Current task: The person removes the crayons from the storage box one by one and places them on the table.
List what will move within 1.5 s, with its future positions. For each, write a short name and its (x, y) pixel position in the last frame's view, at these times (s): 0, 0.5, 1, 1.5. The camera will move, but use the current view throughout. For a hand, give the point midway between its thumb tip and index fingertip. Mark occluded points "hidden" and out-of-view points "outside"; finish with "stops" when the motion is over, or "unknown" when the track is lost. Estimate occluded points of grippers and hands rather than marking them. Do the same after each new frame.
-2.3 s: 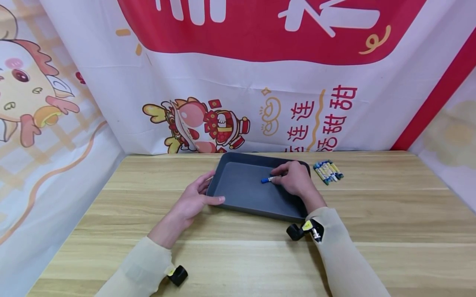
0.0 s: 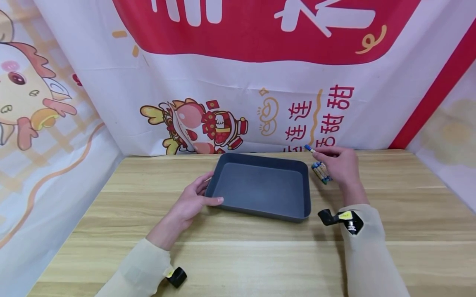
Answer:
blue crayon: (311, 150) (338, 153) (345, 158) (337, 162)
right hand: (310, 150) (337, 152) (345, 158) (337, 161)

